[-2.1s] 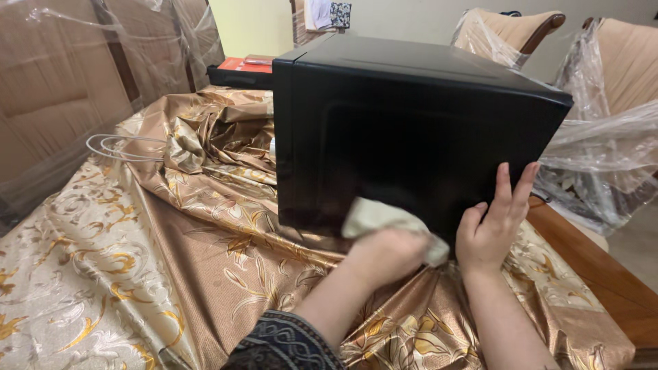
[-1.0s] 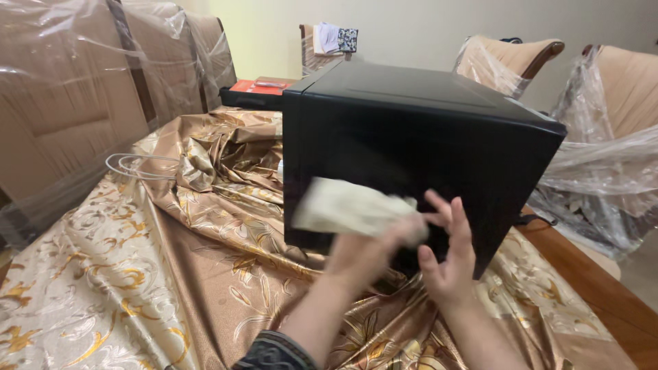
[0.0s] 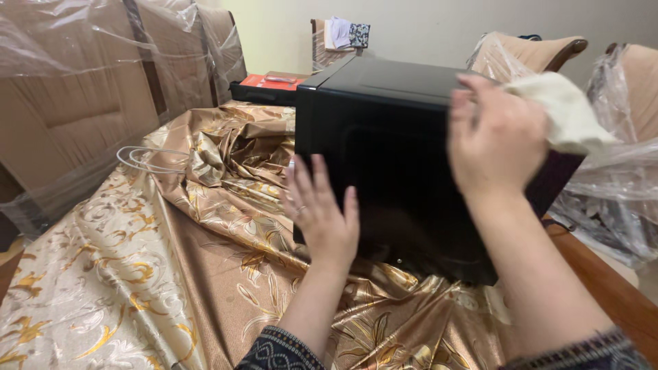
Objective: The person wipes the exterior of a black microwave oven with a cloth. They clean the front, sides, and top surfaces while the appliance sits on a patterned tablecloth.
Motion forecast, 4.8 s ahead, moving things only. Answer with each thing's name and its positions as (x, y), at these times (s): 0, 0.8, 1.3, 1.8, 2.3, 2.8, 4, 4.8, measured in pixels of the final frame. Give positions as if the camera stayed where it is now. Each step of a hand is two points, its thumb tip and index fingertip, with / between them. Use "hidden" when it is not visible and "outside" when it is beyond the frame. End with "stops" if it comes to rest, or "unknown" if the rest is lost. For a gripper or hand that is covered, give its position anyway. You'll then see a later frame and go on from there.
pale cream cleaning cloth: (560, 111) (500, 140) (381, 83) (494, 134) (291, 118) (465, 95) (338, 89) (350, 123)
left hand: (351, 188)/(315, 156) (360, 194)/(321, 159) (351, 197)/(322, 162) (356, 198)/(318, 162) (352, 202)/(327, 167) (351, 201)/(324, 165) (351, 203)/(323, 171) (349, 201)/(330, 168)
right hand: (452, 91)/(461, 84) (448, 88)/(455, 90) (368, 16)/(375, 31) (469, 75)/(476, 82) (304, 79)/(303, 34) (499, 86)/(491, 85) (344, 117)/(342, 86) (352, 168)/(352, 152)

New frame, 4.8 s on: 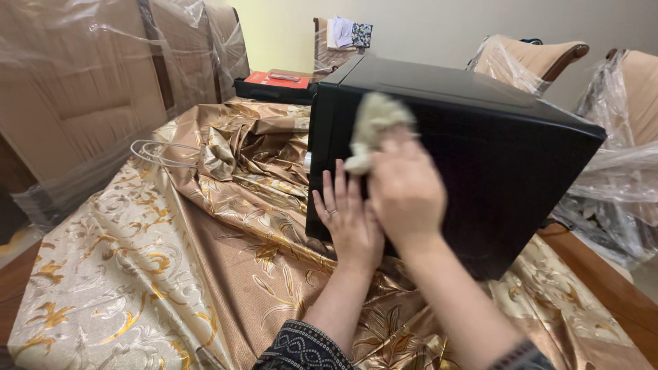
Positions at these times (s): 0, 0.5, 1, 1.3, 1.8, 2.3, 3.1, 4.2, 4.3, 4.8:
pale cream cleaning cloth: (376, 123) (543, 199) (385, 191) (511, 180) (526, 193) (544, 192) (412, 135) (384, 128) (366, 126) (335, 192)
left hand: (370, 199)/(352, 166) (368, 201)/(345, 165) (366, 200)/(341, 164) (365, 201)/(344, 165) (367, 199)/(349, 164) (367, 199)/(348, 165) (359, 201)/(346, 167) (362, 199)/(346, 167) (362, 201)/(346, 167) (320, 194)/(306, 170)
right hand: (377, 167)/(378, 151) (512, 217)/(522, 189) (393, 224)/(386, 200) (488, 217)/(496, 185) (508, 219)/(534, 180) (510, 217)/(554, 186) (419, 160)/(416, 146) (388, 138)/(385, 133) (368, 132)/(368, 133) (337, 213)/(332, 202)

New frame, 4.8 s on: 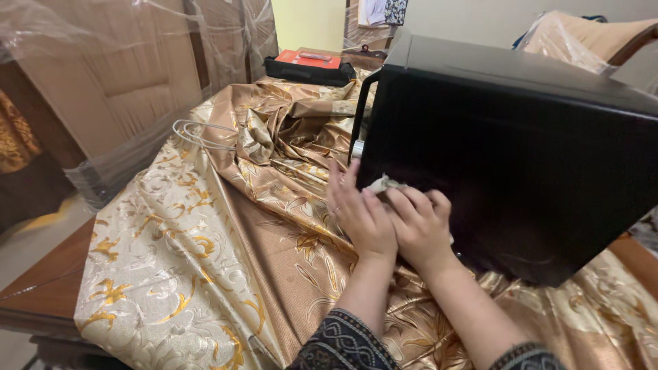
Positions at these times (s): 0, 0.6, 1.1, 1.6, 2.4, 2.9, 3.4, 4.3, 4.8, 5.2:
pale cream cleaning cloth: (382, 186) (590, 182) (401, 168) (636, 191) (532, 162) (610, 187) (403, 175) (411, 177) (614, 199) (448, 210)
left hand: (368, 188)/(353, 161) (384, 185)/(373, 160) (386, 188)/(376, 161) (386, 185)/(375, 159) (384, 184)/(372, 158) (381, 186)/(369, 160) (386, 185)/(371, 160) (387, 188)/(375, 155) (390, 189)/(375, 156) (416, 197)/(408, 165)
right hand: (384, 209)/(378, 196) (558, 199)/(604, 179) (397, 208)/(392, 177) (575, 195)/(646, 198) (477, 194)/(528, 164) (556, 192)/(630, 185) (400, 214)/(395, 189) (408, 215)/(401, 184) (562, 201)/(635, 187) (454, 217)/(459, 195)

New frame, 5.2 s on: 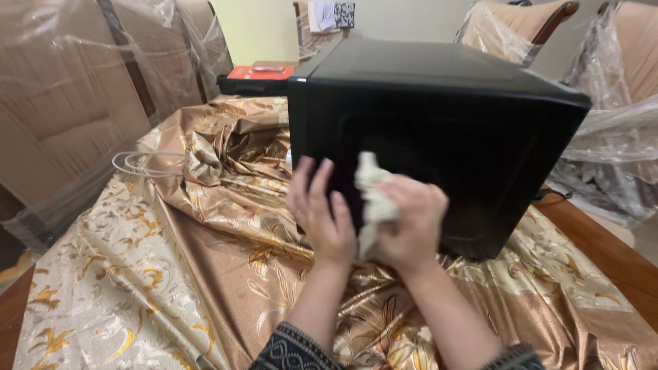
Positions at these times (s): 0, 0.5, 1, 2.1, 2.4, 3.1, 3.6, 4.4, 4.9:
pale cream cleaning cloth: (372, 200) (426, 210) (336, 164) (354, 70) (441, 84) (367, 86) (507, 111) (321, 112) (304, 130)
left hand: (339, 193)/(325, 164) (385, 193)/(375, 193) (349, 173)/(335, 169) (430, 65)/(406, 62) (536, 79)/(520, 76) (398, 55)/(361, 83) (536, 85)/(506, 110) (313, 58)/(308, 80) (294, 113)/(271, 78)
right hand: (379, 206)/(381, 185) (470, 188)/(445, 180) (488, 178)/(512, 156) (415, 182)/(428, 155) (410, 187)/(433, 158) (421, 185)/(424, 161) (416, 191)/(421, 166) (533, 146)/(532, 119) (548, 96)/(532, 95)

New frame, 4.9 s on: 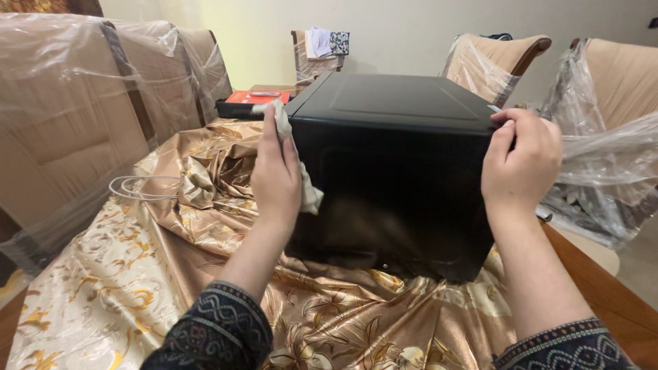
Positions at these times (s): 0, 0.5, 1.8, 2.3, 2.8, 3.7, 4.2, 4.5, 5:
pale cream cleaning cloth: (296, 159) (300, 137) (328, 111) (315, 121) (301, 183) (301, 146) (416, 146) (432, 150) (325, 132)
left hand: (287, 144)/(267, 113) (290, 86)/(293, 87) (351, 93)/(344, 87) (320, 86)/(311, 94) (285, 161)/(275, 149) (285, 108)/(276, 118) (470, 119)/(472, 113) (467, 109)/(461, 110) (328, 93)/(321, 102)

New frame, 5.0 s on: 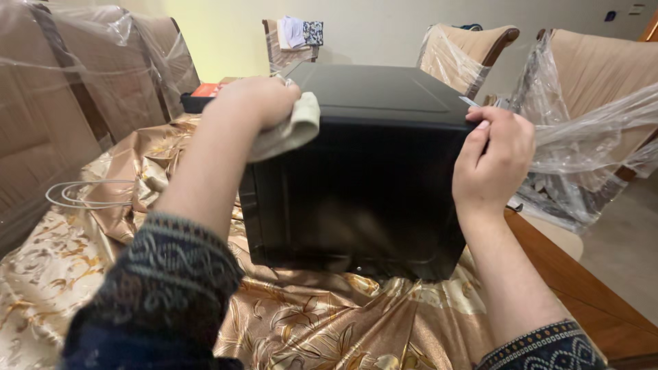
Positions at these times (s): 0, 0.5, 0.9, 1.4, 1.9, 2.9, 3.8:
pale cream cleaning cloth: (290, 127) (275, 141) (483, 224) (453, 127) (375, 110) (405, 94) (430, 106)
left hand: (290, 83)/(285, 93) (271, 84)/(260, 108) (516, 68)/(511, 31) (302, 101)/(290, 91) (300, 104)/(294, 107) (297, 109)/(292, 102) (308, 121)/(290, 98)
right hand: (484, 129)/(472, 124) (485, 129)/(474, 124) (495, 127)/(481, 110) (448, 100)/(474, 83) (339, 93)/(351, 86) (407, 86)/(421, 94) (465, 110)/(458, 124)

